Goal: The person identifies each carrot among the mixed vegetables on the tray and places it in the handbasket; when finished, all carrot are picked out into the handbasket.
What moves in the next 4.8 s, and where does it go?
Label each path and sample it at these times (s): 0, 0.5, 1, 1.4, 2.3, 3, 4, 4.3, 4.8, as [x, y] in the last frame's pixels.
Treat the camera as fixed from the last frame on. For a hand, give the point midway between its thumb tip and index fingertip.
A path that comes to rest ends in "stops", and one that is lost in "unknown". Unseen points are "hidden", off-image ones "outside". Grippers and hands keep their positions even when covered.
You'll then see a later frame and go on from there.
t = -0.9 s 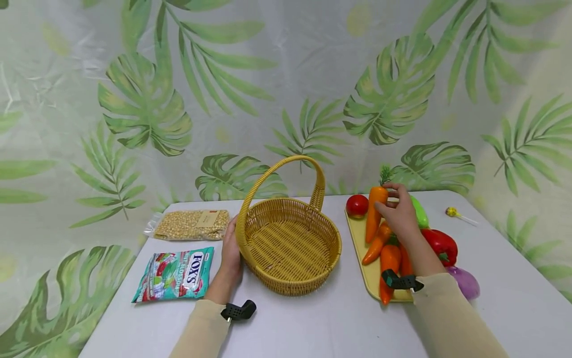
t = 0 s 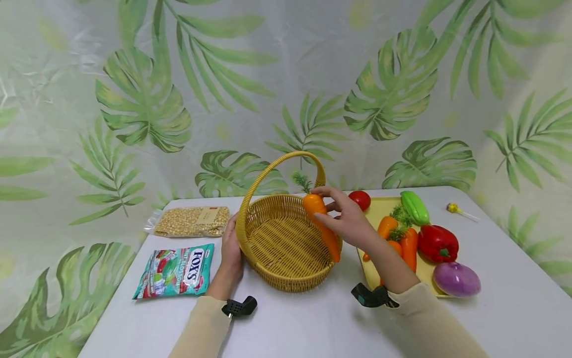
light orange carrot: [323, 225] [295, 239] [280, 254] stops
right hand: [316, 204] [287, 222] [273, 242] [271, 246] [277, 232] [311, 207] [380, 191] [387, 203] [386, 215]

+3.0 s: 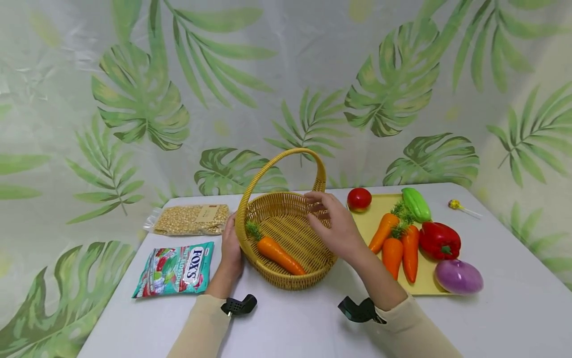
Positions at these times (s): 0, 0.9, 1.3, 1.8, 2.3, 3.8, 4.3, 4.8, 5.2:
light orange carrot: [382, 233] [382, 233] [382, 233] [379, 234] [377, 234] [381, 208] [376, 193] [357, 191] [330, 206]
right hand: [311, 205] [381, 189] [389, 200] [387, 212] [382, 216] [389, 188] [387, 174] [369, 175] [336, 193]

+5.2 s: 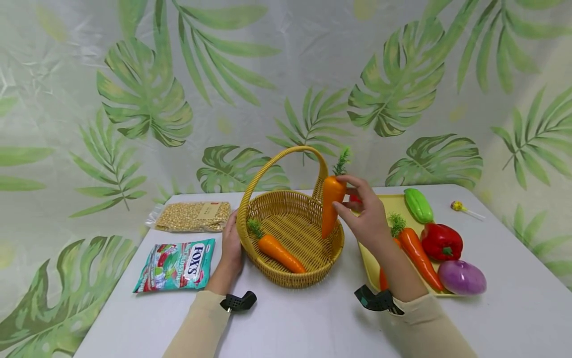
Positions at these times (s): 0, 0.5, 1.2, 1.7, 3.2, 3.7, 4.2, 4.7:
light orange carrot: [332, 204] [312, 226] [300, 239] [297, 245] [287, 251] [293, 249] stops
right hand: [338, 191] [313, 211] [294, 222] [288, 230] [283, 240] [287, 228] [303, 213] [336, 212]

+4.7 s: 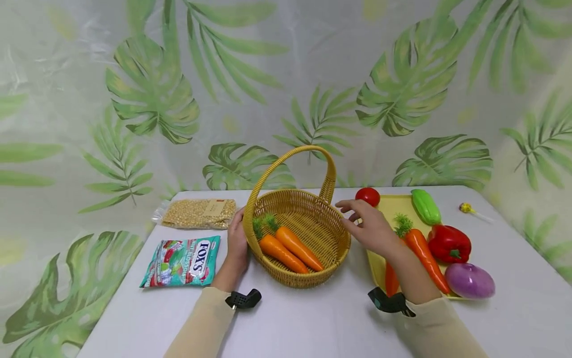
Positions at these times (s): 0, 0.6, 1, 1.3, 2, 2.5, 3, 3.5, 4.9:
dark orange carrot: [391, 273] [391, 273] [394, 263] [391, 261] [384, 254] [385, 249] [384, 236] [374, 216] [325, 229]
right hand: [343, 212] [387, 218] [394, 230] [381, 233] [372, 233] [371, 226] [370, 213] [369, 193] [325, 214]

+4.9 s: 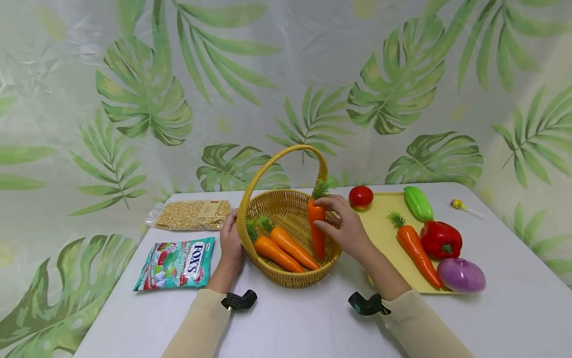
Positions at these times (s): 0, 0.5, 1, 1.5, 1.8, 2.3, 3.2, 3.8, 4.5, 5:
dark orange carrot: [317, 227] [313, 234] [305, 240] [303, 245] stops
right hand: [318, 213] [310, 215] [299, 222] [295, 227] [294, 231] [294, 231] [309, 209] [342, 197] [384, 207] [392, 211]

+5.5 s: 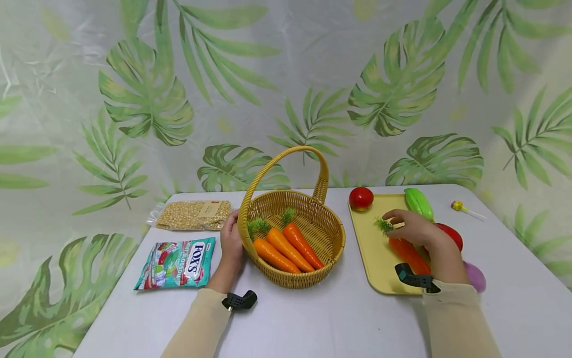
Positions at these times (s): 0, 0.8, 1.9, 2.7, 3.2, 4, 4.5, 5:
dark orange carrot: [412, 258] [405, 257] [375, 237] [366, 215] [356, 202] [332, 222] [322, 232] [319, 231]
right hand: [386, 226] [383, 235] [366, 213] [362, 192] [360, 182] [329, 200] [318, 213] [316, 214]

